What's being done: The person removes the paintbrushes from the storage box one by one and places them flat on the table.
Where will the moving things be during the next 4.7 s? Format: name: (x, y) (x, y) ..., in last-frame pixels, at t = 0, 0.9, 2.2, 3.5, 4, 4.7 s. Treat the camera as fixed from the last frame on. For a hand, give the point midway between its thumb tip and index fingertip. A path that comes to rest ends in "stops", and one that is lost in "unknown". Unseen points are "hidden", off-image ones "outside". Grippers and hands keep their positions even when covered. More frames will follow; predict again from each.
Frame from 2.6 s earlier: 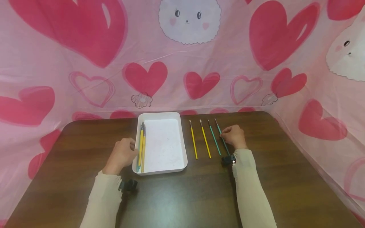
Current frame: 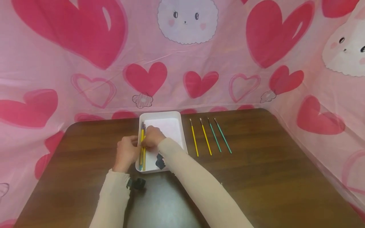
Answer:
thick yellow paintbrush with tan bristles: (144, 148) (147, 146) (174, 139) (195, 133) (204, 131) (212, 129)
right hand: (142, 142) (146, 142) (172, 134) (193, 128) (203, 126) (211, 126)

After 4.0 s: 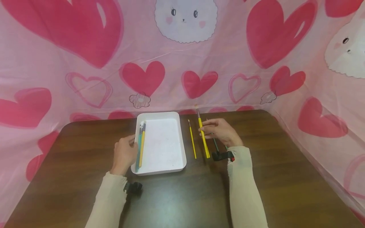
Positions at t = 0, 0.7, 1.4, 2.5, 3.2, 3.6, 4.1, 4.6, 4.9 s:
thick yellow paintbrush with tan bristles: (202, 132) (211, 131) (220, 130) (229, 131) (230, 134) (230, 134) (232, 134) stops
right hand: (201, 128) (210, 127) (220, 127) (231, 130) (230, 132) (230, 133) (229, 127) (214, 120) (198, 120)

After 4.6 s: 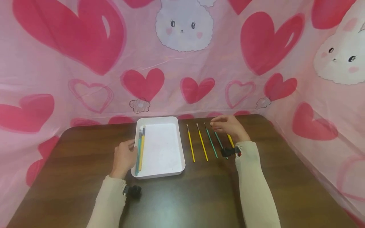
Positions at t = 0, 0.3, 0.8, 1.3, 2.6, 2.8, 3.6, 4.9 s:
thick yellow paintbrush with white bristles: (142, 148) (142, 148) (142, 148) (142, 148) (148, 146) (150, 145) (169, 141) (192, 134)
right hand: (212, 124) (196, 124) (174, 129) (155, 138) (147, 145) (148, 145) (166, 140) (191, 133)

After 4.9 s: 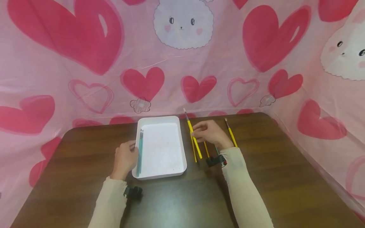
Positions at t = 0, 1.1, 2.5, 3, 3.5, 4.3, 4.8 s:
thick yellow paintbrush with white bristles: (193, 134) (210, 130) (231, 131) (236, 130) (239, 132) (241, 134) (241, 135)
right hand: (192, 133) (210, 129) (231, 130) (237, 130) (242, 133) (244, 136) (244, 137)

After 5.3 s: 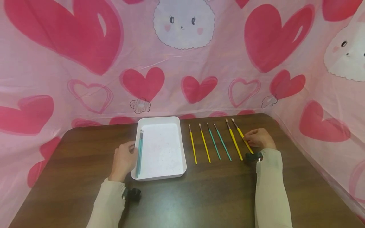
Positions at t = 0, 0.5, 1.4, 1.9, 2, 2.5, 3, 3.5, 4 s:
right hand: (246, 139) (246, 139) (231, 131) (207, 127) (203, 128) (179, 132) (156, 139) (141, 146) (138, 147)

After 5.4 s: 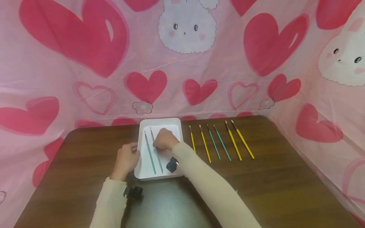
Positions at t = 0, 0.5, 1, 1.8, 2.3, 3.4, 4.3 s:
light teal paintbrush: (156, 150) (168, 146) (180, 143) (191, 142) (198, 138) (214, 134) (229, 133)
right hand: (155, 146) (166, 140) (178, 139) (188, 136) (196, 132) (213, 127) (227, 125)

